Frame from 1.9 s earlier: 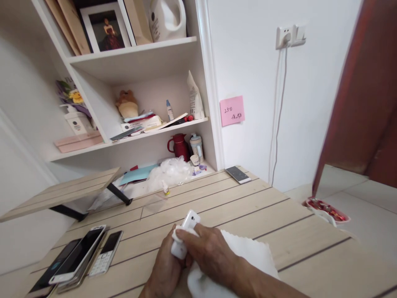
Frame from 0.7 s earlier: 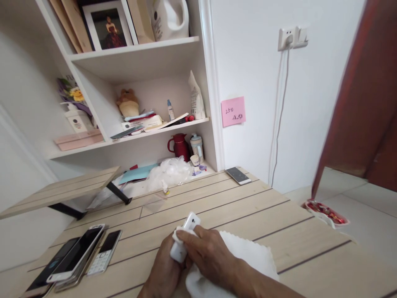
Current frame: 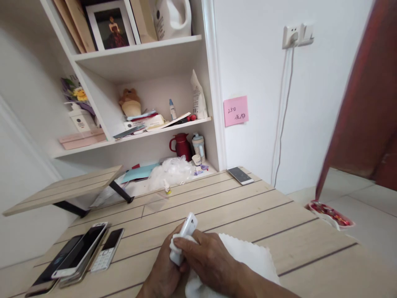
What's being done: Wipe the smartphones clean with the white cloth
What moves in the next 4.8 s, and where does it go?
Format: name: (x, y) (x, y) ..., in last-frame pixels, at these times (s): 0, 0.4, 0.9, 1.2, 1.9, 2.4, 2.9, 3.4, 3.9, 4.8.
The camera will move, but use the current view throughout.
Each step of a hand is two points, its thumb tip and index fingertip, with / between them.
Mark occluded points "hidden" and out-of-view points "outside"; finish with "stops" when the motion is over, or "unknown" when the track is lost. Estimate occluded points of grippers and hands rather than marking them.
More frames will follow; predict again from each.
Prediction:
white smartphone: (184, 236) (184, 235) (183, 236) (185, 237) (185, 247) (186, 244) (187, 245) (187, 247) (185, 249) (184, 249)
left hand: (182, 231)/(188, 240) (184, 231)/(187, 247) (184, 234)/(187, 247) (182, 231)/(187, 249) (184, 235)/(193, 251) (187, 238)/(197, 243) (187, 237)/(196, 248) (188, 236)/(195, 251) (177, 231)/(194, 249) (178, 232)/(190, 243)
right hand: (187, 254)/(176, 241) (188, 254)/(176, 245) (186, 258)/(173, 250) (189, 252)/(177, 241) (199, 229)/(190, 215) (200, 225)/(192, 216) (199, 229)/(189, 217) (200, 230)/(190, 217) (199, 234)/(188, 222) (196, 242)/(186, 231)

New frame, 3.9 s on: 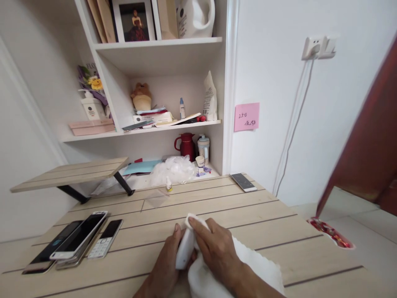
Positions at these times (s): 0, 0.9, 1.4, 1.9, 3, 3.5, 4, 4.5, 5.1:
white cloth: (243, 262) (241, 265) (240, 265) (241, 267) (238, 267) (234, 272) stops
left hand: (179, 228)/(194, 248) (180, 229)/(190, 241) (177, 227)/(188, 237) (180, 227)/(192, 239) (182, 227)/(195, 231) (186, 234)/(192, 235) (180, 227)/(185, 244) (180, 228)/(186, 244) (180, 229)/(190, 239)
right hand: (201, 234)/(190, 221) (197, 242)/(187, 229) (191, 254)/(180, 244) (194, 245)/(183, 234) (191, 247)/(183, 247) (182, 269)/(171, 267) (180, 272)/(173, 273) (183, 274)/(177, 283) (191, 249)/(182, 245)

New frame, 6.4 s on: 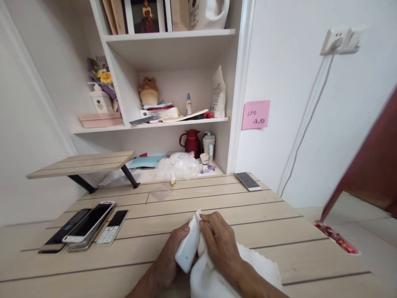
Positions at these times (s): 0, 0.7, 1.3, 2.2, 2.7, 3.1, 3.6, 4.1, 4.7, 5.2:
white smartphone: (188, 246) (191, 245) (192, 240) (193, 238) (193, 239) (193, 240) (193, 239) (193, 239) (191, 246) (193, 239)
white cloth: (223, 276) (224, 275) (225, 273) (226, 271) (227, 272) (227, 271) (226, 271) (227, 273) (248, 262) (225, 273)
left hand: (188, 227)/(197, 239) (195, 233)/(202, 245) (198, 235)/(203, 238) (198, 233)/(202, 244) (197, 233)/(203, 243) (197, 232)/(202, 243) (195, 231)/(202, 244) (197, 232)/(201, 244) (197, 230)/(197, 241) (195, 230)/(202, 245)
right hand: (206, 225)/(199, 222) (207, 219)/(200, 220) (208, 219)/(198, 216) (210, 219)/(199, 214) (210, 219)/(201, 226) (210, 219)/(200, 221) (210, 219)/(200, 217) (209, 220)/(199, 212) (201, 232)/(192, 228) (208, 219)/(202, 221)

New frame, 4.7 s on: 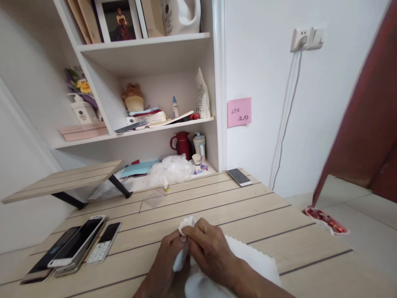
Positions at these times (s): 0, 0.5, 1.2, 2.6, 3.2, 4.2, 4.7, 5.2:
white smartphone: (182, 252) (185, 245) (185, 244) (188, 244) (187, 243) (179, 245) (175, 240) (178, 243)
white cloth: (239, 261) (219, 275) (221, 273) (222, 270) (220, 275) (234, 266) (216, 289) (216, 289)
left hand: (187, 235)/(189, 247) (186, 235)/(194, 250) (185, 235)/(194, 249) (191, 233)/(193, 248) (190, 236)/(195, 253) (177, 230)/(184, 241) (173, 227)/(178, 236) (180, 229)/(182, 229)
right hand: (193, 237)/(183, 234) (199, 222)/(193, 225) (201, 221)/(193, 225) (201, 219)/(193, 221) (201, 219)/(192, 222) (192, 241)/(184, 236) (189, 245)/(183, 244) (192, 240)/(184, 235)

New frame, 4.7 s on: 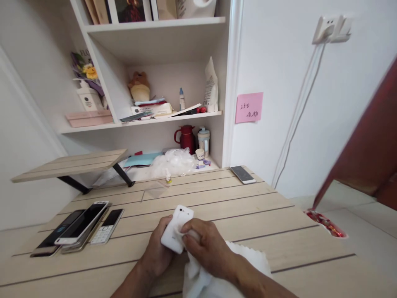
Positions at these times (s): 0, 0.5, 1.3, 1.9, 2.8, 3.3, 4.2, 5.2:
white smartphone: (176, 229) (179, 232) (176, 238) (178, 239) (180, 237) (186, 225) stops
white cloth: (214, 277) (214, 277) (209, 279) (208, 277) (208, 265) (209, 263) stops
left hand: (174, 217)/(179, 225) (181, 219)/(183, 219) (180, 220)/(185, 227) (181, 221)/(188, 229) (180, 220)/(186, 221) (186, 233)/(189, 215) (186, 237)/(191, 218) (188, 238)/(194, 219)
right hand: (190, 235)/(184, 234) (193, 230)/(185, 225) (190, 232)/(184, 229) (191, 231)/(185, 227) (197, 217)/(194, 217) (195, 214)/(193, 217) (197, 212)/(196, 217) (196, 214)/(193, 220)

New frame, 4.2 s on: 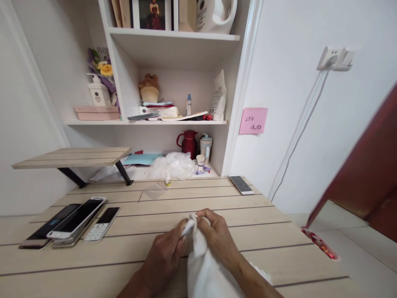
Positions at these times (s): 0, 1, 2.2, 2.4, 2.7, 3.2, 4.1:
white smartphone: (187, 229) (188, 231) (184, 234) (184, 234) (179, 228) (178, 224) (170, 227)
white cloth: (209, 271) (211, 270) (207, 268) (206, 268) (204, 278) (200, 277) (201, 276)
left hand: (185, 242)/(191, 223) (186, 243)/(195, 224) (181, 229)/(182, 216) (180, 225)/(180, 213) (174, 220)/(174, 210) (173, 212)/(187, 212) (172, 214)/(179, 221)
right hand: (198, 217)/(196, 223) (197, 219)/(193, 225) (201, 213)/(199, 222) (201, 217)/(199, 224) (190, 237)/(193, 242) (187, 236)/(190, 243) (185, 235)/(188, 245)

